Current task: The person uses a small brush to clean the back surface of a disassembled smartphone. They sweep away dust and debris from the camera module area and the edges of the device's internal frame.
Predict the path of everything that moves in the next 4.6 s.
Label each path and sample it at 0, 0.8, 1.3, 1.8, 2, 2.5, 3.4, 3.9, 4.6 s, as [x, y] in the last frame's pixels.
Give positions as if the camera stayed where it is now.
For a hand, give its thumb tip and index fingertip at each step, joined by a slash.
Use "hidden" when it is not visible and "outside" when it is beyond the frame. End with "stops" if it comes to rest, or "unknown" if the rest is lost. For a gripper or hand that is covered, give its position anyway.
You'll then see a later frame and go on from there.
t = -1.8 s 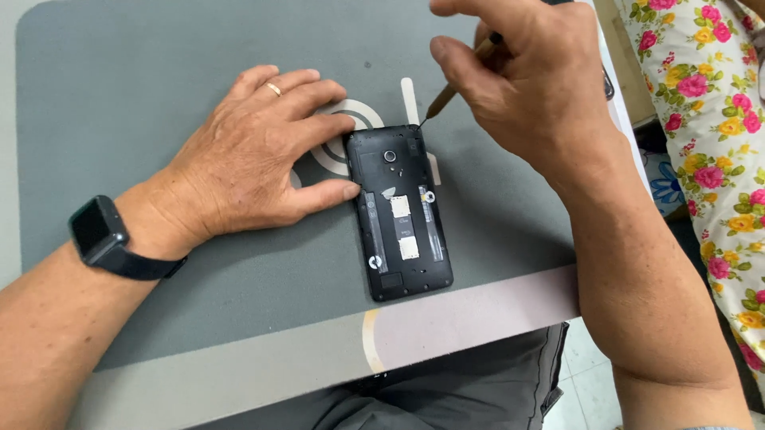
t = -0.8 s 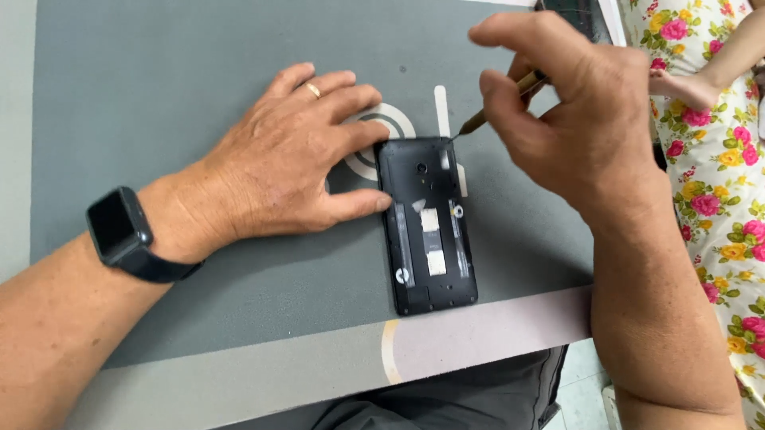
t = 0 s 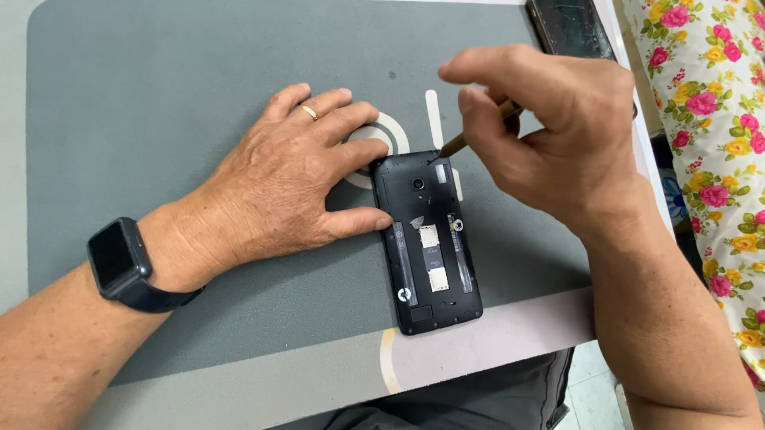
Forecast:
thin brass-colored hand tool: [484, 123] [475, 119] [480, 111] [478, 116] [471, 122] [474, 95] [472, 103] [467, 104] [429, 117]
left hand: [386, 224]/[381, 154] [383, 221]/[380, 153] [384, 219]/[380, 153] [390, 219]/[367, 147] [398, 216]/[367, 150] [400, 210]/[362, 148] [382, 214]/[364, 155] stops
right hand: [476, 79]/[451, 77] [467, 102]/[422, 79] [478, 114]/[436, 56] [485, 110]/[435, 66] [457, 102]/[435, 63] [437, 88]/[434, 54] [467, 88]/[440, 57] [442, 67]/[437, 51] [416, 98]/[391, 70]

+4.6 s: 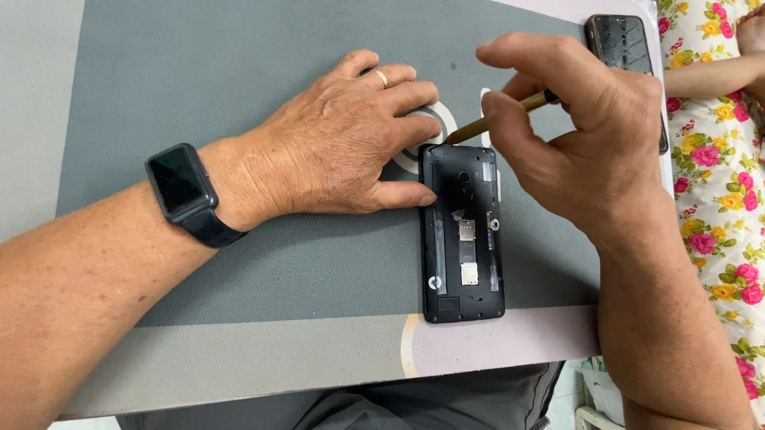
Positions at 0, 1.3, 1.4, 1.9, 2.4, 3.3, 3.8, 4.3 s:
left hand: [431, 197]/[416, 142] [422, 191]/[391, 112] [422, 189]/[389, 117] [427, 185]/[391, 118] [419, 183]/[449, 91] [429, 192]/[429, 109] [412, 178]/[435, 110] [422, 184]/[427, 110]
right hand: [499, 89]/[489, 56] [494, 80]/[482, 57] [508, 96]/[476, 65] [493, 99]/[470, 71] [489, 106]/[473, 58] [493, 93]/[488, 48] [508, 121]/[480, 57] [474, 89]/[493, 54]

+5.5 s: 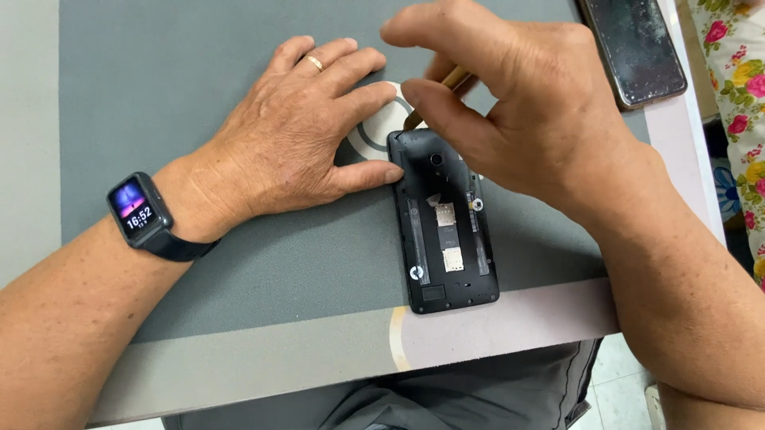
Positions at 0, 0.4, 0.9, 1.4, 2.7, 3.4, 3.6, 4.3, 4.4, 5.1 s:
thin brass-colored hand tool: [452, 81] [440, 96] [455, 79] [456, 82] [455, 75] [453, 74] [459, 76] [436, 75] [436, 73] [448, 71]
right hand: [422, 81]/[398, 41] [436, 99]/[374, 70] [433, 71]/[400, 50] [409, 71]/[412, 51] [452, 78]/[451, 81] [427, 65]/[461, 87] [414, 60]/[474, 88] [426, 81]/[433, 80] [411, 68]/[439, 74] [420, 55]/[474, 78]

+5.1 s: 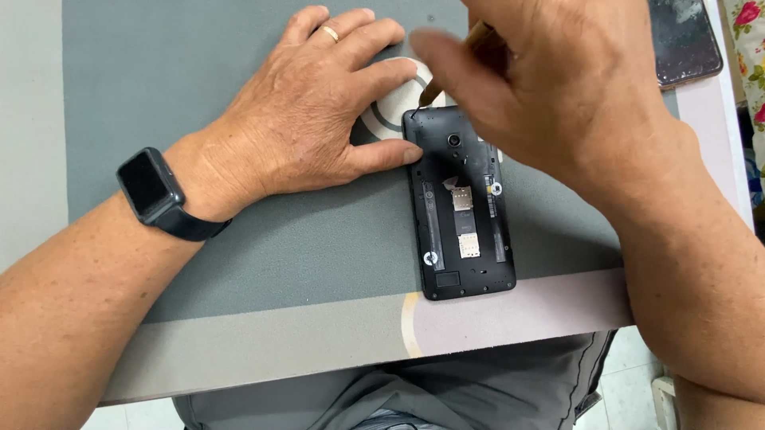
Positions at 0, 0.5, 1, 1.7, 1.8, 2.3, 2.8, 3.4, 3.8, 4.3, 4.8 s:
thin brass-colored hand tool: [472, 43] [473, 42] [465, 45] [472, 122] [471, 124] [475, 134] [462, 137] [475, 114] [475, 113] [466, 115] [474, 111]
left hand: [414, 159]/[412, 75] [416, 156]/[411, 75] [416, 155]/[413, 75] [412, 143]/[410, 66] [411, 148]/[411, 75] [414, 149]/[412, 76] [414, 150]/[412, 74] [410, 146]/[414, 72] [415, 145]/[410, 71] [424, 120]/[419, 84] [423, 143]/[420, 86]
right hand: [442, 27]/[500, 51] [448, 32]/[505, 55] [452, 52]/[467, 56] [438, 91]/[377, 93] [444, 93]/[402, 106] [450, 87]/[411, 118] [472, 124]/[402, 126] [437, 112]/[402, 96] [440, 108]/[408, 90] [469, 126]/[390, 89] [434, 95]/[408, 80]

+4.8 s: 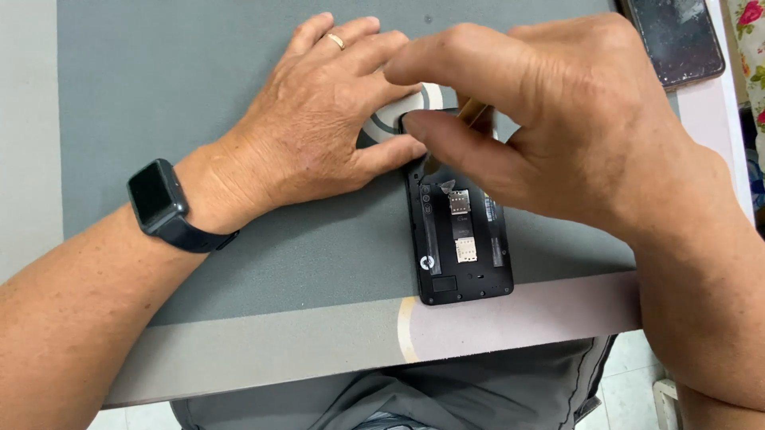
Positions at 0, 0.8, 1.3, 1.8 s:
thin brass-colored hand tool: [469, 115] [466, 131] [470, 126] [465, 131]
right hand: [429, 98]/[402, 84] [436, 106]/[417, 135] [421, 99]/[417, 117] [440, 113]/[407, 121]

